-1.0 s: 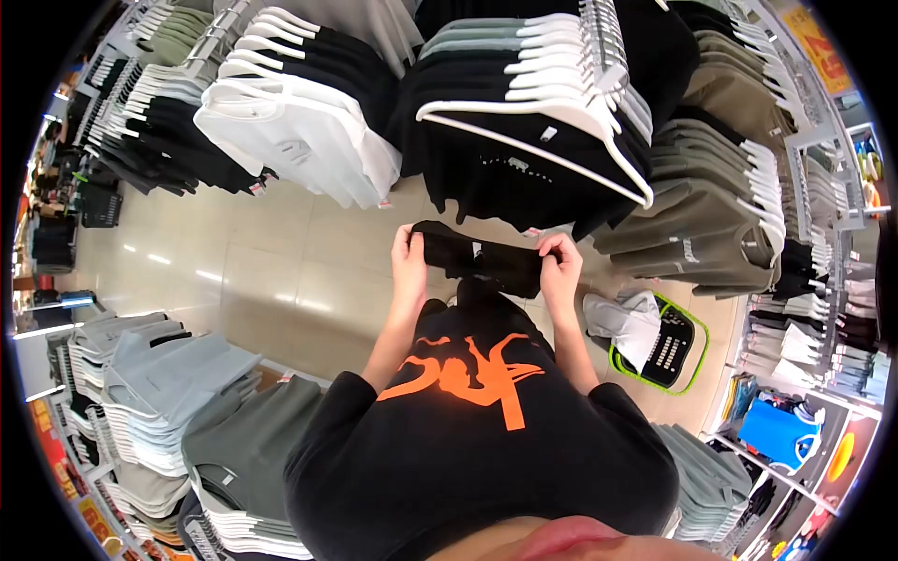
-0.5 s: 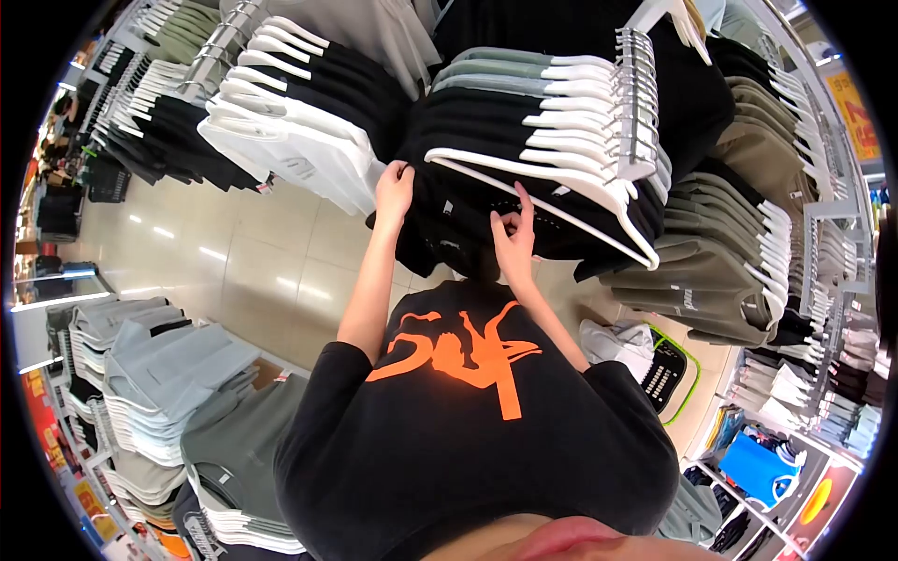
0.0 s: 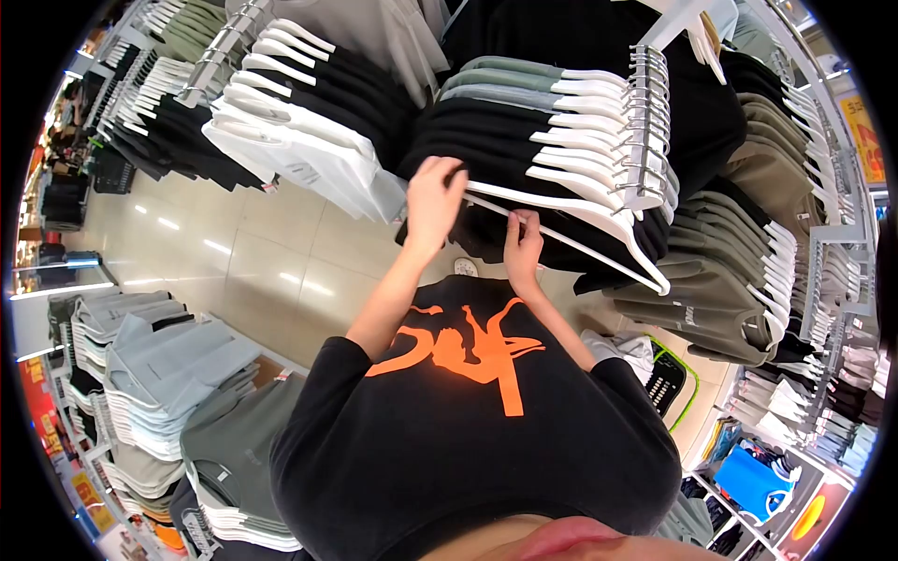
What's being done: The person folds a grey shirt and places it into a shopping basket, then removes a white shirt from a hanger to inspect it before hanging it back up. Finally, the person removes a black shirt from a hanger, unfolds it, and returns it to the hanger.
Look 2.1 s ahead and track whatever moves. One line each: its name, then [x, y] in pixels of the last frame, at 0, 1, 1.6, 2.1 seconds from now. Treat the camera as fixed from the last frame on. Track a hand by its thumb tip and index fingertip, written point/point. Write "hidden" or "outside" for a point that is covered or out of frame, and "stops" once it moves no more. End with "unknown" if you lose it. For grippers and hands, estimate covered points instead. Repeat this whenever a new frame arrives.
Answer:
black T-shirt: [477, 233] [539, 290] [560, 308] [581, 330]
white plastic hanger: [575, 224] [592, 258] [601, 258] [616, 260]
left hand: [463, 173]/[460, 166] [613, 248]/[604, 221] [614, 243]/[609, 230] [628, 251]/[624, 239]
right hand: [512, 216]/[514, 215] [503, 258]/[528, 246] [600, 318]/[594, 314] [643, 344]/[633, 342]

